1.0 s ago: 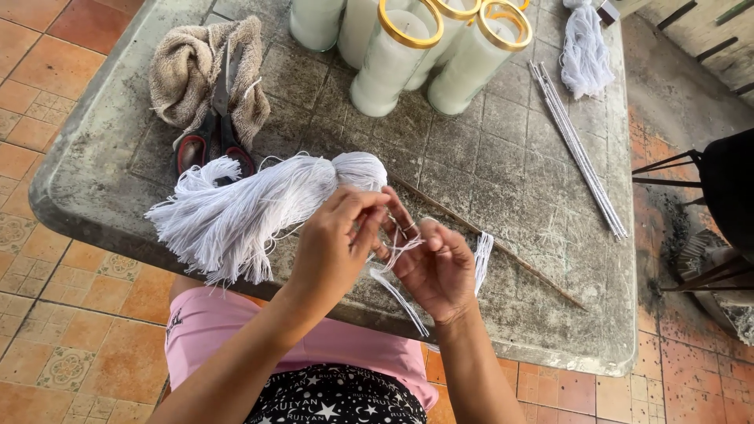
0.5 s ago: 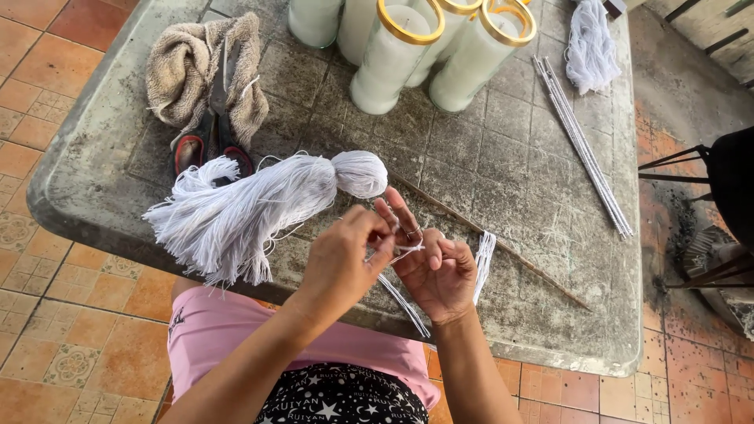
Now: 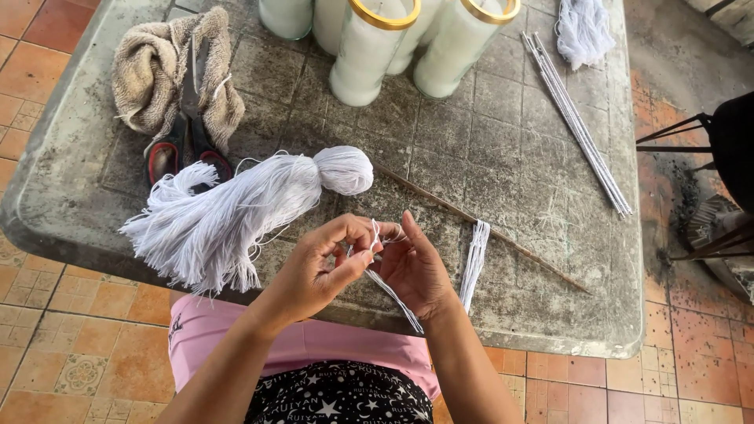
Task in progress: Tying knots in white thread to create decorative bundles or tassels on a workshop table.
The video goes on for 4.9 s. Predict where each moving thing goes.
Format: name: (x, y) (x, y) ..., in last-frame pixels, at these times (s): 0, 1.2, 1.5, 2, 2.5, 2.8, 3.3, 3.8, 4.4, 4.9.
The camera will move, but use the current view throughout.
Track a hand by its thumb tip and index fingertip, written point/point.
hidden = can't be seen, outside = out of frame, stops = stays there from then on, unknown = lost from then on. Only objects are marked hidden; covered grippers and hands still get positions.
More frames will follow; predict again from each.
small bunch of white threads: (377, 261) (366, 265) (359, 241) (449, 224) (421, 237) (414, 238) (366, 357) (420, 232) (370, 247) (385, 246)
left hand: (369, 253)/(367, 256) (355, 269)/(361, 230) (355, 268)/(369, 262) (266, 230)/(271, 230) (340, 200)/(334, 199) (335, 207)/(331, 204) (308, 185)/(315, 183) (305, 232)/(326, 210) (318, 233)/(334, 226) (363, 248)/(357, 250)
right hand: (407, 219)/(376, 231) (382, 236)/(332, 237) (449, 219)/(364, 174) (544, 198)/(521, 185) (359, 204)/(356, 198) (342, 192)/(343, 199) (425, 320)/(442, 345) (448, 185)/(453, 193) (348, 260)/(348, 262) (354, 260)/(359, 265)

